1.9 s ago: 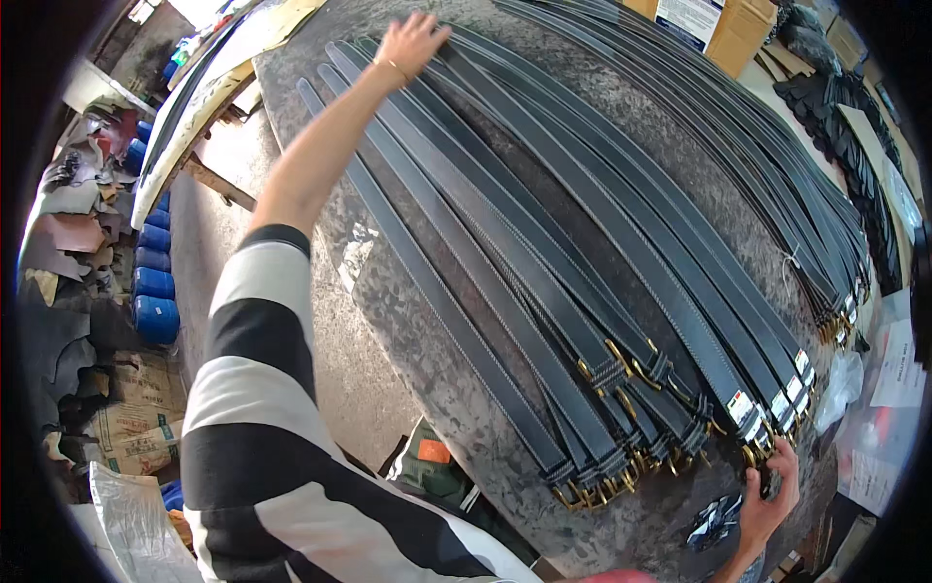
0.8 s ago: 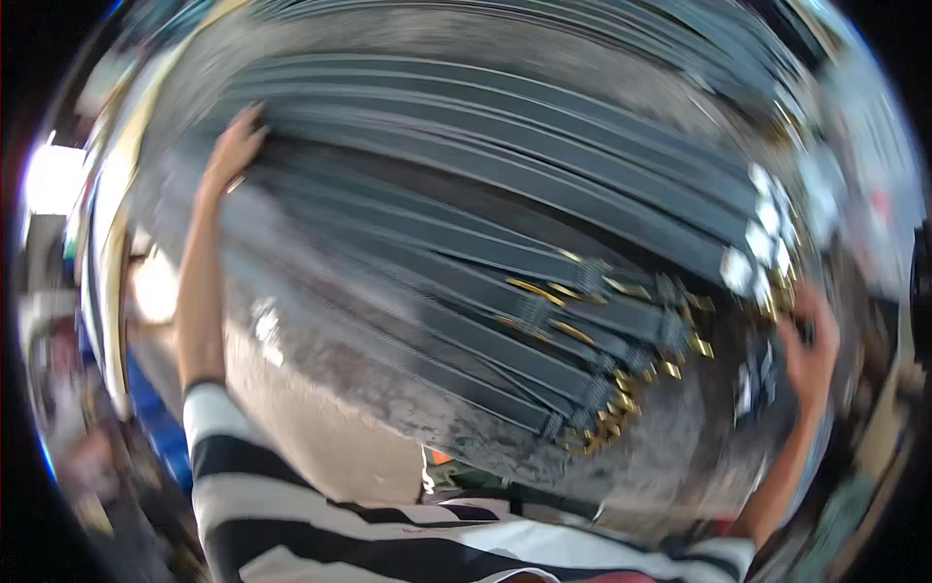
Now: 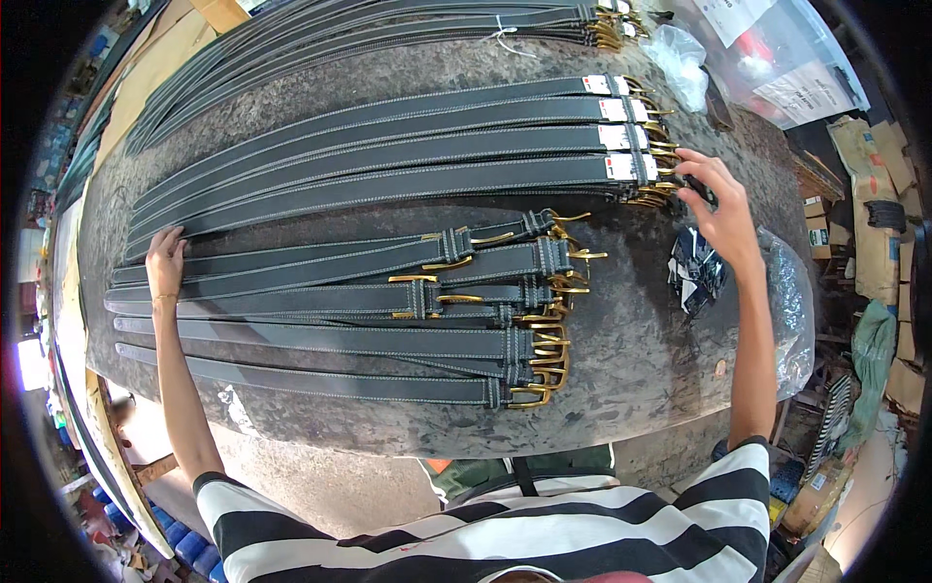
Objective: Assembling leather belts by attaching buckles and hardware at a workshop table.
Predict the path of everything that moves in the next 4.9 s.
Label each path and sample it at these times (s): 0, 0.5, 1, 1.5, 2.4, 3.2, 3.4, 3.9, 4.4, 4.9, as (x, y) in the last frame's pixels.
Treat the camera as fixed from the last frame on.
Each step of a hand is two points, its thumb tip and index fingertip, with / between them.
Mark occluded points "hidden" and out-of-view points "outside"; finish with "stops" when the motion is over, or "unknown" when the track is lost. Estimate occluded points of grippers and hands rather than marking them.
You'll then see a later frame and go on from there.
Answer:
black belt with brass buckle and white tag: (408, 184) (334, 214) stops
bundle of tagged black belts: (405, 169) (405, 169) (405, 169) (405, 169) (405, 169) (405, 169) (405, 169) (300, 145) (307, 144) (319, 141)
black belt with brass buckle: (371, 271) (371, 271) (371, 271) (298, 280) (271, 300) (238, 305) stops
left hand: (176, 242)/(175, 230) (211, 228)/(201, 202) (426, 247)/(403, 216) (450, 249)/(406, 221) (476, 336)/(430, 285) (482, 221)/(493, 158) (476, 213)/(487, 152) (472, 221)/(493, 155) (479, 223)/(490, 155) (482, 225)/(489, 157)
right hand: (683, 191)/(682, 170) (696, 205)/(712, 170) (641, 385)/(652, 373) (642, 369)/(655, 359) (552, 228)/(561, 224) (520, 199)/(519, 210) (514, 196)/(514, 208) (521, 189)/(520, 186) (505, 171)/(510, 179) (512, 179)/(519, 176)

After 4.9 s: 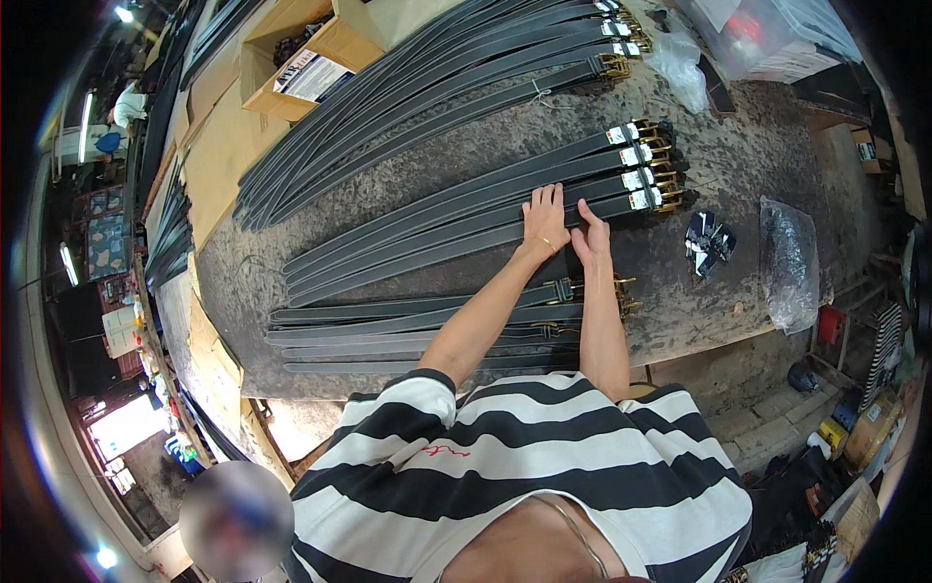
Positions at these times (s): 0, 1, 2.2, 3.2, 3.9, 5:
bundle of tagged black belts: (466, 232) (467, 237) (427, 263) outside outside hidden
left hand: (563, 232)/(557, 185) (563, 232)/(565, 190) (374, 267)/(384, 246) outside outside outside
right hand: (575, 201)/(580, 192) (597, 199)/(591, 189) (631, 204)/(618, 191) (700, 532)/(719, 514) (626, 535)/(640, 527) unknown

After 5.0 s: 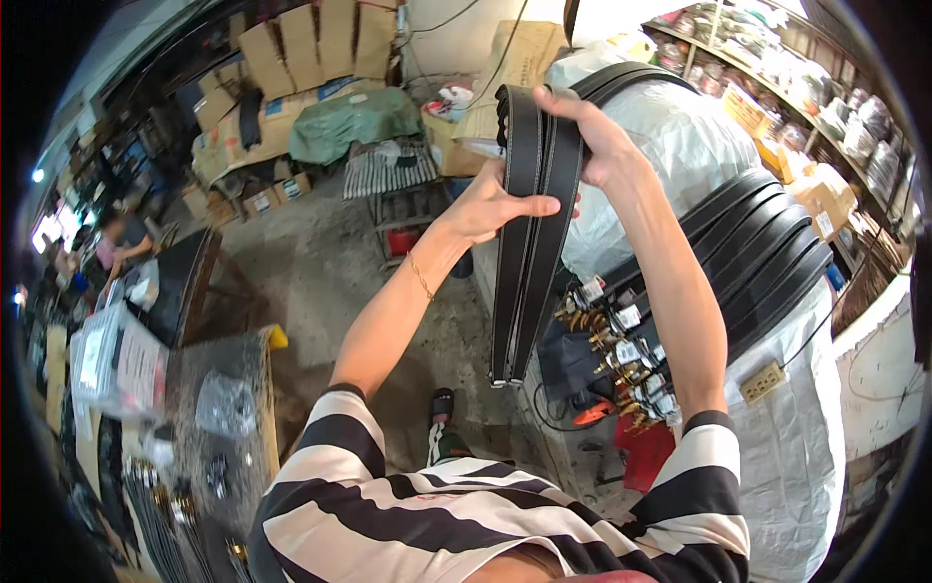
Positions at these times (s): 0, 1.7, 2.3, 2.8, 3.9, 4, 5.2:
bundle of tagged black belts: (539, 168) (609, 120) (609, 121) (577, 101) (618, 122) (615, 116) (596, 120)
left hand: (556, 214)/(564, 179) (527, 124)/(546, 124) (562, 127)/(572, 127) (589, 127)/(601, 131) (620, 145)/(623, 129) (617, 143)/(618, 118) (542, 115)/(551, 107)
right hand: (536, 87)/(519, 110) (749, 61)/(749, 67) (701, 91)/(701, 98) (699, 160)/(697, 174) (592, 171)/(603, 175) (589, 168)/(601, 174) (560, 179)/(602, 188)

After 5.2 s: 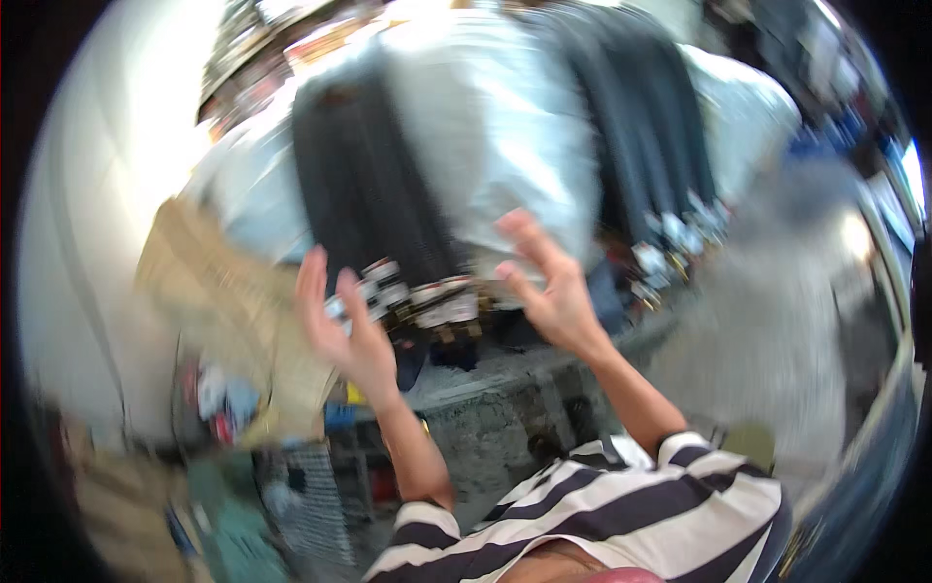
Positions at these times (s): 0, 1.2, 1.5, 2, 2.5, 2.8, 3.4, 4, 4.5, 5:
small black and white hang tag: hidden hidden hidden hidden hidden hidden hidden outside outside (794, 551)
left hand: (355, 279)/(328, 259) (815, 380)/(812, 384) (847, 424)/(844, 427) (828, 525)/(830, 534) (822, 534)/(822, 543) (818, 525)/(815, 532) (776, 538)/(771, 553) (776, 539)/(773, 553) outside (802, 548)/(799, 548)
right hand: (496, 277)/(516, 216) (838, 406)/(837, 406) (849, 427)/(846, 429) outside outside (761, 570)/(746, 573) (726, 581)/outside outside outside (786, 555)/(784, 556)

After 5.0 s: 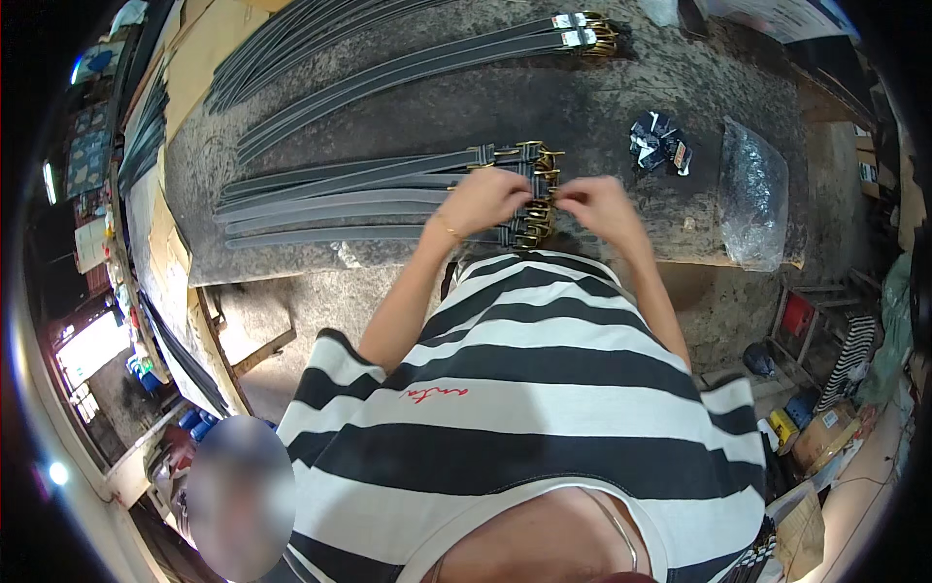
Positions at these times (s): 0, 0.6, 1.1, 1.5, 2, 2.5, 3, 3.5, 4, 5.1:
small black and white hang tag: (543, 197) (525, 183) (541, 203) (555, 205) (557, 192) (545, 182) (542, 183) (541, 186) (543, 198) (525, 179)
left hand: (529, 198)/(527, 193) (513, 194)/(509, 192) (532, 197)/(530, 193) (538, 198)/(535, 180) (547, 200)/(559, 177) (546, 194)/(557, 170) (548, 197)/(552, 174) (537, 199)/(536, 171) (534, 203)/(528, 203) (505, 191)/(516, 172)
right hand: (564, 202)/(561, 195) (546, 193)/(546, 179) (553, 214)/(558, 202) (571, 215)/(568, 212) (561, 195)/(560, 188) (554, 184)/(553, 178) (547, 199)/(548, 188) (560, 219)/(559, 210) (564, 198)/(561, 190) (547, 186)/(546, 180)

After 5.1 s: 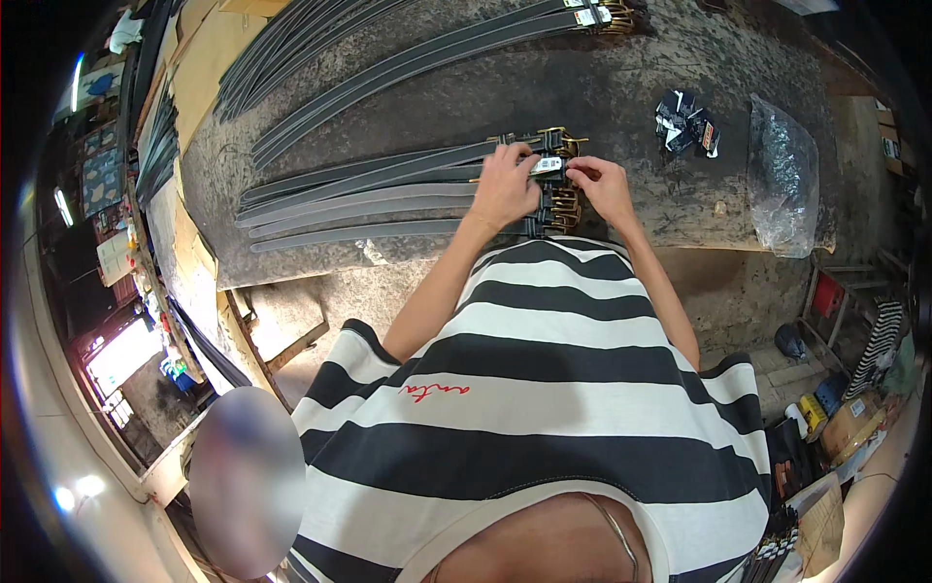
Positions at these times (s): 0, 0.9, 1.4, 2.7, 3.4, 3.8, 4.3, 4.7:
left hand: (528, 181)/(538, 160) (553, 167)/(553, 162) (556, 172)/(555, 167) (542, 184)/(542, 171) (529, 187)/(549, 174) (544, 183)/(552, 175) (540, 178)/(540, 158) (532, 177)/(529, 164)
right hand: (571, 173)/(570, 166) (570, 170)/(569, 156) (566, 167)/(563, 153) (569, 184)/(566, 158) (565, 187)/(563, 156) (568, 187)/(565, 155) (775, 238)/(779, 236) (759, 183)/(763, 187)

